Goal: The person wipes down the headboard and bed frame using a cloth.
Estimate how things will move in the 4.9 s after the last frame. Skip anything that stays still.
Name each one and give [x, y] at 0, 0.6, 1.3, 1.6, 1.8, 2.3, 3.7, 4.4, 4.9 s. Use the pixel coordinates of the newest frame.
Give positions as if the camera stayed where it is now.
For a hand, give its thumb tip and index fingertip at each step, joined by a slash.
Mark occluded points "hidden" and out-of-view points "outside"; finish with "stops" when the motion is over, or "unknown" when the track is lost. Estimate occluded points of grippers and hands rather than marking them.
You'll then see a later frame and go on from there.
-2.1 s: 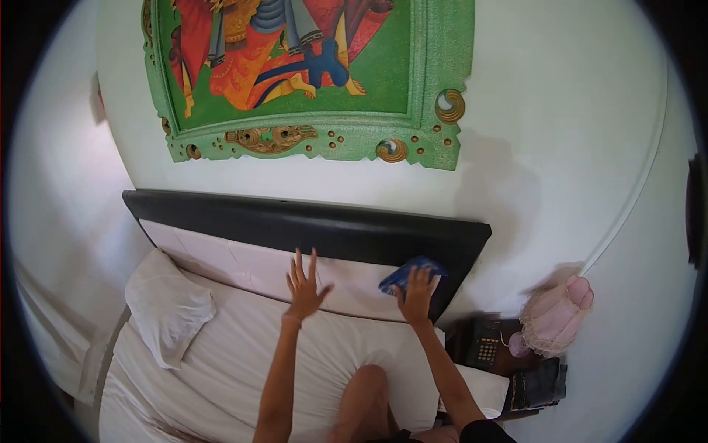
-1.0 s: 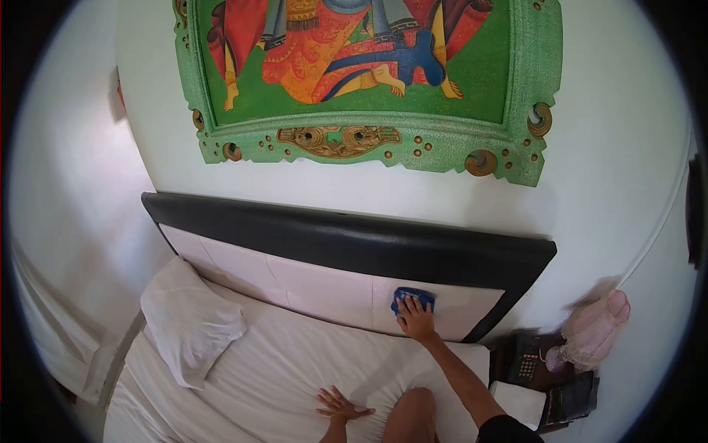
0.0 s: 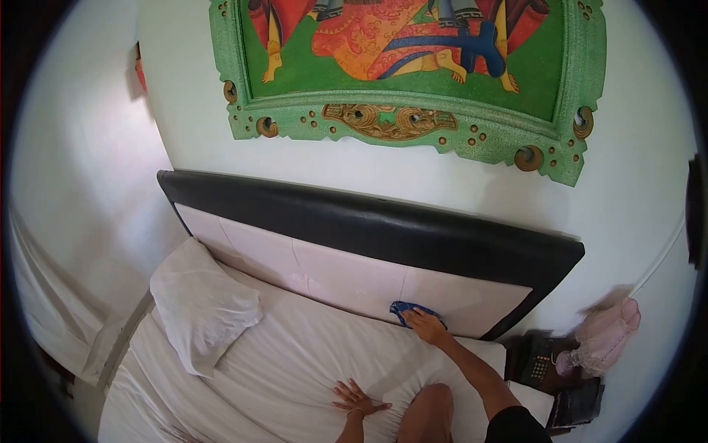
blue checkered cloth: [416, 315] [417, 321] [374, 309] [393, 310] [381, 299] [341, 299] [355, 294] [370, 300] [404, 294]
right hand: [414, 325]/[402, 314] [414, 331]/[399, 322] [371, 319]/[356, 306] [391, 321]/[374, 309] [380, 309]/[365, 295] [338, 308]/[328, 297] [351, 303]/[336, 291] [374, 308]/[356, 298] [388, 309]/[392, 296]

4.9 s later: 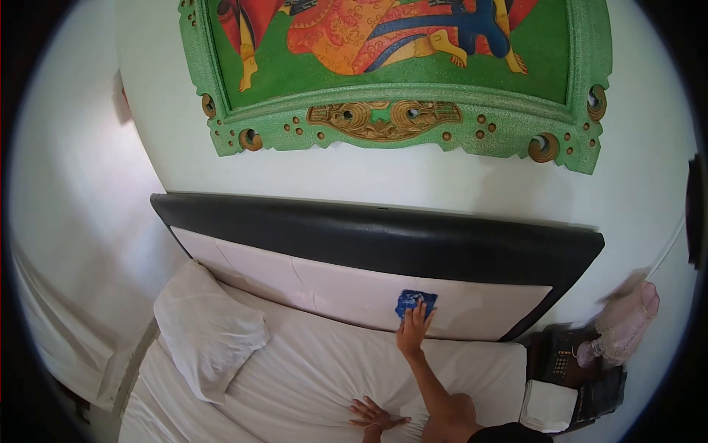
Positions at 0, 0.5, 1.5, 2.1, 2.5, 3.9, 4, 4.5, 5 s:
blue checkered cloth: [416, 305] [473, 302] [551, 300] [479, 334] [434, 330] [566, 422] [572, 426] [563, 441] outside
left hand: [411, 417]/[361, 399] [412, 418]/[361, 399] [412, 418]/[360, 399] [411, 418]/[360, 399] [411, 419]/[360, 399] outside outside outside unknown
right hand: [400, 321]/[404, 307] [460, 315]/[464, 305] [535, 308]/[551, 299] [489, 328]/[480, 323] [441, 319]/[433, 313] [579, 418]/[566, 418] [586, 418]/[572, 421] [579, 428]/[562, 435] outside

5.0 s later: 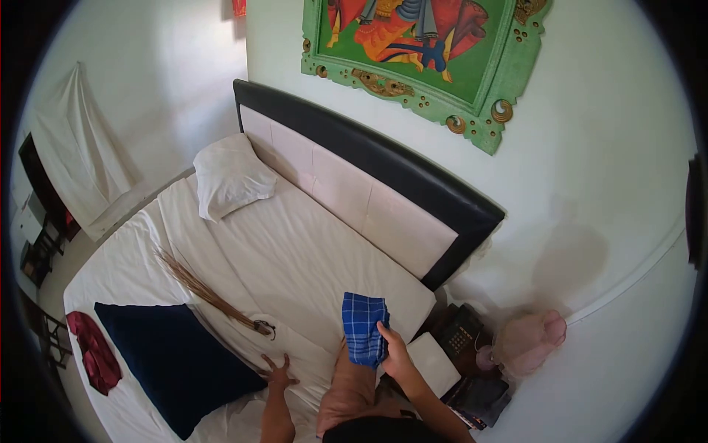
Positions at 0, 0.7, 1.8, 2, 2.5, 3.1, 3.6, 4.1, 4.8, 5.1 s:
blue checkered cloth: [365, 328] [354, 369] outside hidden hidden hidden hidden hidden hidden hidden
right hand: [380, 322]/[369, 321] [364, 367]/[356, 362] outside unknown

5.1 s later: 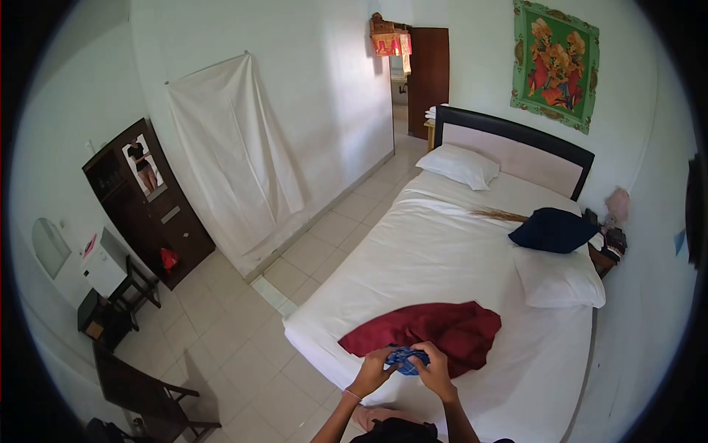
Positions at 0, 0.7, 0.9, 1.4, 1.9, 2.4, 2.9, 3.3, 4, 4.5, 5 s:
blue checkered cloth: [407, 360] [322, 279] [305, 268] [306, 237] [323, 190] [358, 153] [387, 143] [409, 130] [438, 108] [445, 112] [450, 110]
left hand: [400, 363]/[398, 349] [306, 268]/[307, 276] [292, 250]/[295, 260] [298, 230]/[303, 235] [322, 184]/[325, 187] [344, 154]/[353, 149] [382, 141]/[385, 143] [410, 124]/[412, 127] [442, 104]/[443, 105] [446, 108]/[448, 108] [450, 113]/[456, 109]
right hand: [410, 357]/[414, 348] [344, 277]/[353, 277] [321, 272]/[334, 270] [297, 246]/[313, 241] [318, 199]/[332, 193] [362, 158]/[360, 159] [389, 143]/[390, 146] [407, 131]/[410, 137] [430, 123]/[438, 126] [443, 126]/[449, 128] [448, 129]/[453, 131]

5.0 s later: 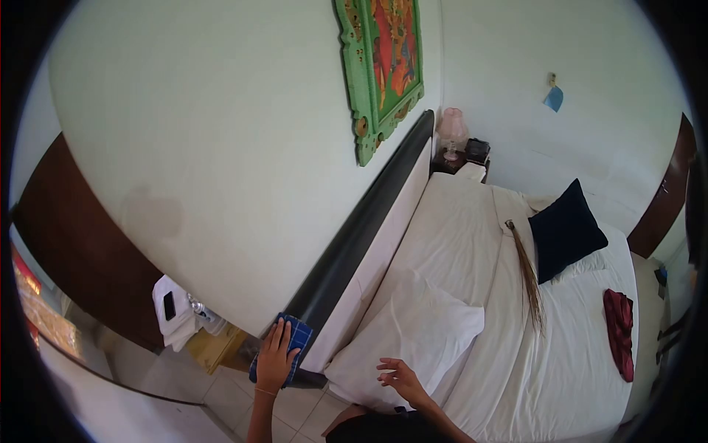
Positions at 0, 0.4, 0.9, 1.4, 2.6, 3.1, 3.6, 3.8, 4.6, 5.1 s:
blue checkered cloth: [283, 347] [324, 286] [333, 263] [339, 256] [357, 228] [355, 227] [362, 220] [348, 241] [347, 245] [347, 248]
left hand: [299, 350]/[288, 325] [334, 287]/[325, 261] [320, 269]/[319, 249] [309, 303]/[302, 286] [312, 302]/[303, 283] [315, 302]/[303, 282] [313, 301]/[305, 281] [329, 288]/[321, 262] unknown
right hand: [381, 376]/[382, 361] [367, 357]/[370, 344] [311, 274]/[314, 262] [320, 267]/[334, 245] [339, 240]/[354, 216] [339, 243]/[349, 217] [344, 234]/[355, 210] [329, 260]/[339, 233] [410, 371]/[430, 384] [412, 352]/[424, 356]

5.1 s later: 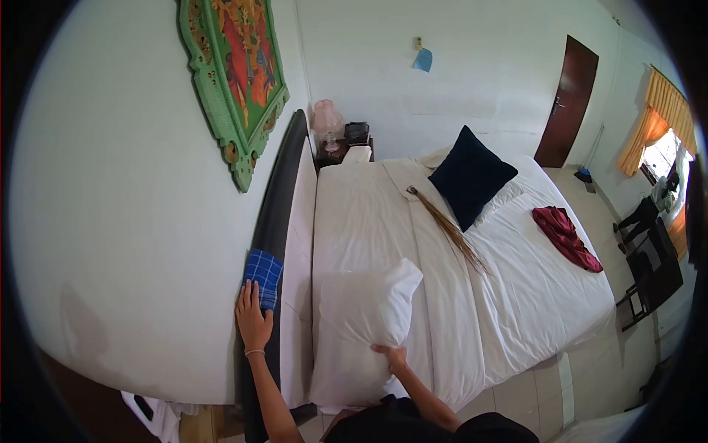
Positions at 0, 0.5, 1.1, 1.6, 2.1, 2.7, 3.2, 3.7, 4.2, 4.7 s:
blue checkered cloth: [261, 279] [261, 279] [263, 277] [264, 279] [264, 278] [265, 277] [261, 278] [262, 257] [262, 249] [266, 219]
white pillow: [363, 330] [454, 273] [481, 316] [484, 309] [516, 296] stops
left hand: [265, 311]/[253, 283] [265, 310]/[254, 282] [265, 311]/[255, 283] [264, 312]/[256, 282] [265, 312]/[255, 282] [268, 310]/[256, 283] [267, 310]/[254, 282] [266, 325]/[247, 298] [268, 328]/[246, 305] [269, 331]/[247, 307]
right hand: [373, 347]/[387, 345] [460, 302]/[469, 294] [502, 338]/[511, 347] [484, 351]/[465, 346] [532, 312]/[536, 312] [508, 346]/[516, 352] [301, 307]/[306, 283] [251, 278]/[257, 253] [256, 274]/[257, 249] [259, 238]/[263, 216]

